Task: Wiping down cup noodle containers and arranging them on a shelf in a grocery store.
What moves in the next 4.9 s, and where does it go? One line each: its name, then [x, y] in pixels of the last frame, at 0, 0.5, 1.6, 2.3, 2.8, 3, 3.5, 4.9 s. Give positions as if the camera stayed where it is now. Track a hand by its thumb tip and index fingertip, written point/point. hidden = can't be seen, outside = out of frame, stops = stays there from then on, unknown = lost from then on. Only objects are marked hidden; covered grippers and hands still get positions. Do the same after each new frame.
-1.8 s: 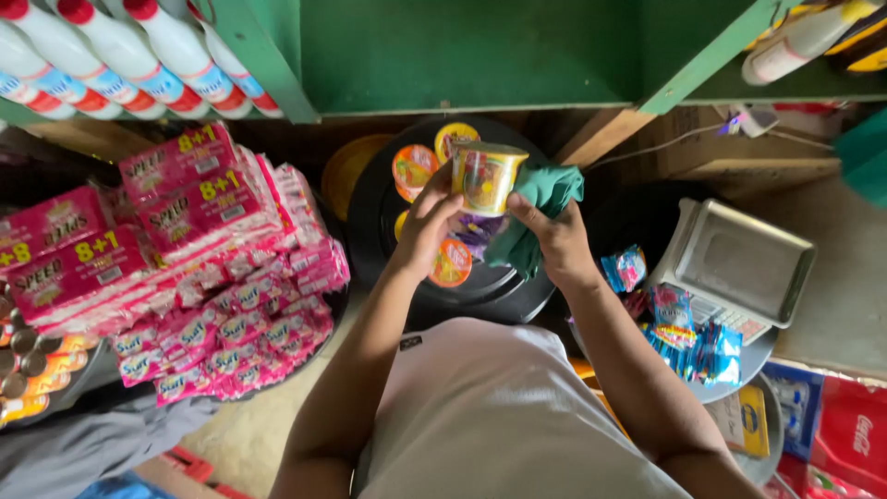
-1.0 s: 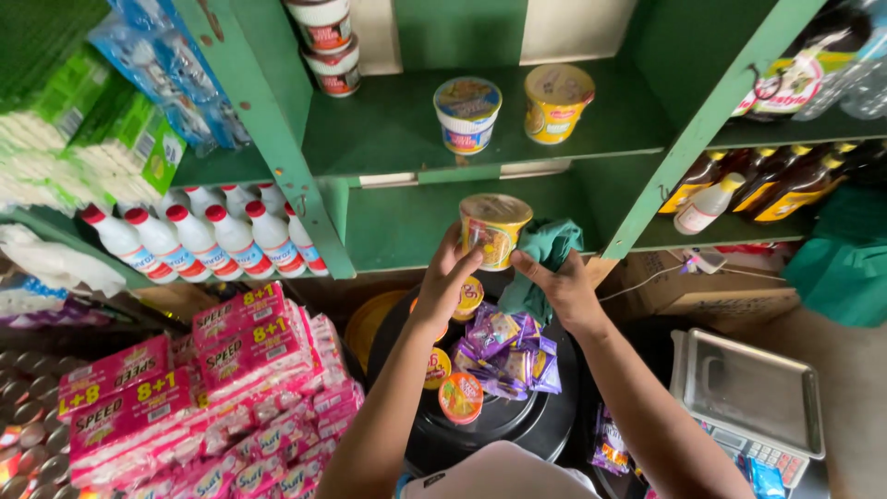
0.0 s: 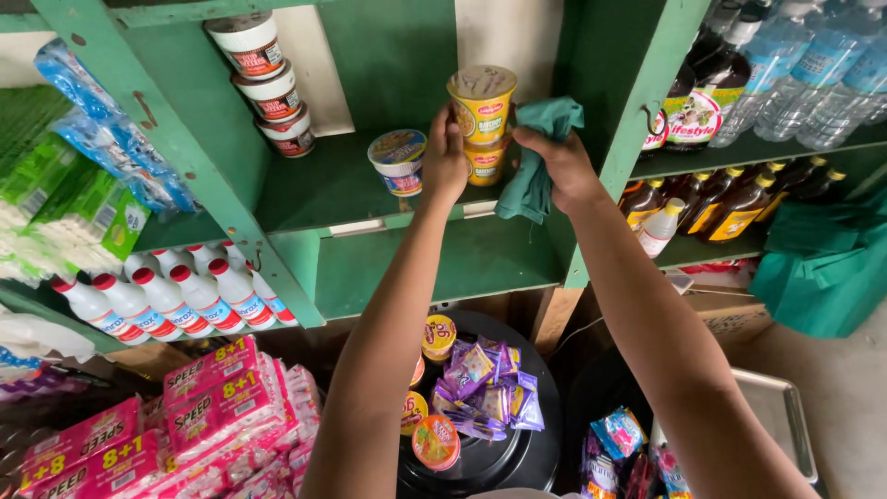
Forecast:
green cloth: [539, 150] [541, 154] [461, 398] [507, 423] [465, 401] [462, 401] [488, 407] [498, 358]
yellow Bulalo noodle cup: [412, 413] [412, 413] [412, 413] [380, 417] [402, 399] [415, 395] [429, 389] [455, 367]
left hand: [453, 121]/[451, 102] [499, 155]/[460, 99] [392, 427]/[367, 410] [366, 435]/[366, 428] [397, 410]/[409, 392] [404, 395]/[425, 399] [439, 407]/[439, 391] [456, 371]/[470, 363]
right hand: [519, 133]/[525, 119] [526, 129]/[531, 117] [473, 366]/[455, 369] [522, 397]/[507, 394] [467, 382]/[454, 382] [457, 387]/[449, 384] [488, 390]/[480, 386] [494, 378]/[491, 358]

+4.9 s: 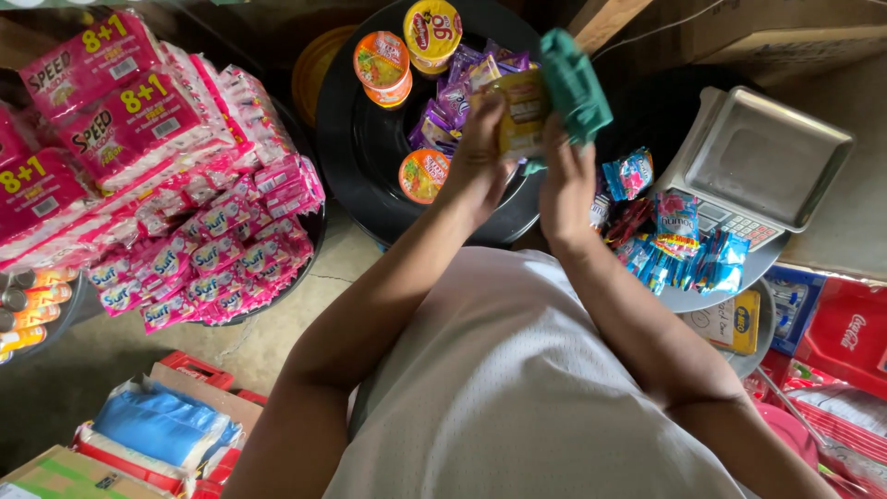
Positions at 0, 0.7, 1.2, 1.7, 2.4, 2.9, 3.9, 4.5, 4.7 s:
green cloth: [572, 89] [548, 127] [505, 139] [531, 67] [502, 104] [533, 75] [497, 90] [530, 120] [585, 99]
yellow Bulalo noodle cup: [516, 114] [503, 103] [483, 83] [476, 98] [452, 79] [462, 68] [456, 43] [459, 72] [470, 85]
left hand: [494, 97]/[514, 83] [492, 106]/[528, 99] [445, 100]/[496, 71] [428, 81]/[470, 59] [396, 65]/[472, 34] [408, 71]/[463, 41] [423, 52]/[487, 44] [433, 77]/[463, 62] [504, 130]/[462, 54]
right hand: [559, 124]/[557, 86] [538, 154]/[566, 90] [512, 158]/[539, 88] [508, 105]/[512, 51] [491, 141]/[505, 89] [514, 116]/[519, 77] [501, 157]/[486, 66] [525, 148]/[527, 90] [598, 112]/[588, 131]

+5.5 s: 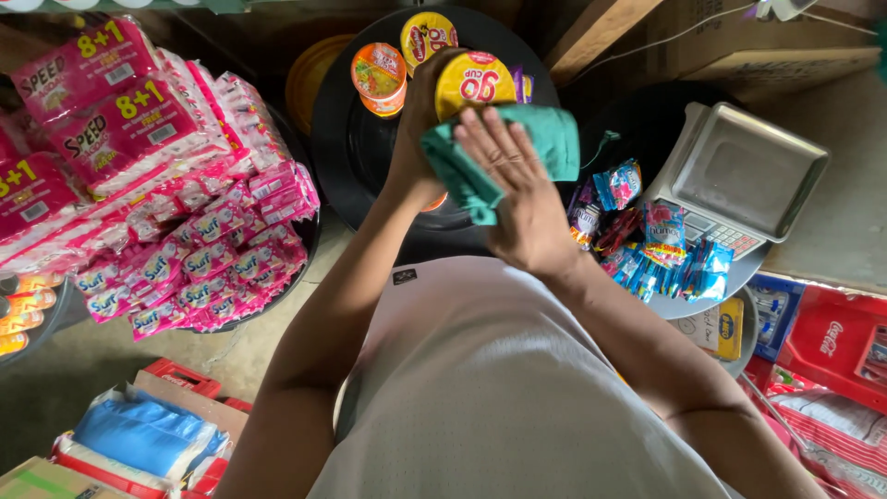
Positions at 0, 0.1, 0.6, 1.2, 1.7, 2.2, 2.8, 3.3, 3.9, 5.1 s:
green cloth: [496, 155] [503, 140] [492, 168] [544, 142] [534, 159] [551, 132] outside hidden hidden outside
yellow Bulalo noodle cup: [474, 90] [470, 106] [462, 92] [472, 120] [461, 133] [479, 114] hidden hidden hidden hidden
left hand: [483, 125]/[453, 64] [488, 144]/[465, 64] [485, 129]/[435, 49] [463, 107]/[453, 65] [408, 101]/[467, 90] [424, 92]/[448, 69] outside unknown
right hand: [496, 208]/[464, 123] [511, 184]/[487, 111] [504, 202]/[479, 131] [555, 126]/[546, 110] [509, 148]/[520, 148] [513, 125]/[526, 124] outside unknown

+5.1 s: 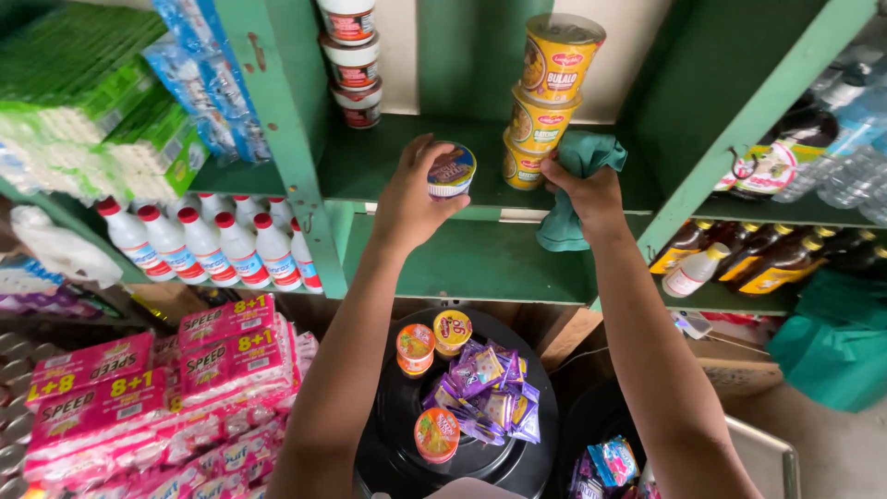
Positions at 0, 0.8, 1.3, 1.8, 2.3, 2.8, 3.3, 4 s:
green cloth: [579, 177] [475, 132] [445, 114] [444, 118] [497, 159] [607, 399] [571, 428] [516, 424]
yellow noodle cup: [541, 122] [430, 81] [401, 63] [399, 64] [395, 64] hidden hidden hidden
yellow noodle cup: [525, 165] [423, 128] [397, 109] [397, 110] [397, 108] hidden hidden hidden
yellow Bulalo noodle cup: [559, 58] [432, 23] [402, 9] [399, 9] [395, 33] hidden hidden hidden
blue and white noodle cup: [449, 171] [345, 156] [338, 144] [339, 144] [351, 146] hidden hidden hidden
left hand: [465, 201]/[447, 148] [385, 185]/[337, 138] [380, 177]/[332, 127] [382, 179]/[333, 129] [389, 179]/[331, 126] unknown
right hand: [545, 162]/[553, 156] [438, 118]/[450, 120] [410, 100]/[430, 106] [409, 100]/[428, 104] [474, 138]/[477, 137] [591, 377]/[590, 373] [587, 397]/[567, 398] [525, 400]/[515, 399]

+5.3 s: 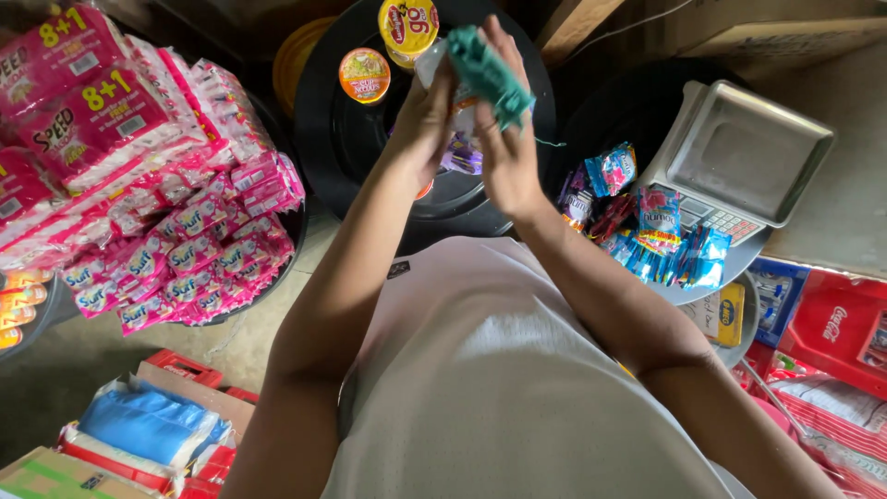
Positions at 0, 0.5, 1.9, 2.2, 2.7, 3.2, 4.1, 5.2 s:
green cloth: [491, 78] [501, 94] [498, 87] [524, 97] [510, 97] [470, 112] [550, 36] [465, 128]
orange and white noodle cup: [441, 72] hidden [455, 86] [439, 66] [431, 49] [433, 17] [462, 63] [440, 55]
left hand: [443, 59]/[459, 46] [433, 97]/[464, 82] [434, 75]/[465, 63] [409, 49]/[449, 32] [419, 44]/[416, 5] [405, 19]/[460, 20] [486, 121]/[449, 18] [458, 98]/[423, 21]
right hand: [473, 108]/[481, 49] [468, 140]/[446, 75] [482, 116]/[480, 56] [566, 86]/[535, 60] [548, 88]/[519, 67] [458, 142]/[468, 71] [530, 52]/[525, 22] [458, 170]/[429, 118]

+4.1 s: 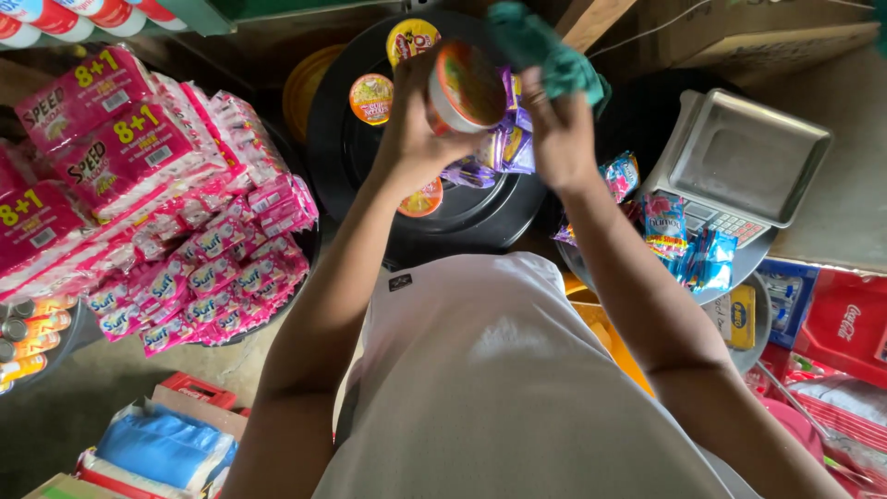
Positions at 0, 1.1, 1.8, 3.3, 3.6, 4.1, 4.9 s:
green cloth: [546, 58] [471, 146] [528, 132] outside outside outside [448, 171]
orange and white noodle cup: [466, 87] [445, 80] [450, 91] outside outside outside hidden
orange and white noodle cup: [421, 195] [421, 195] [421, 195] [421, 195] [421, 195] [421, 195] [395, 177]
left hand: [489, 138]/[451, 47] [462, 118]/[427, 50] [398, 64]/[462, 59] outside outside outside [415, 199]/[386, 151]
right hand: [528, 74]/[522, 47] [466, 185]/[437, 138] [527, 115]/[515, 90] outside outside outside [417, 170]/[439, 163]

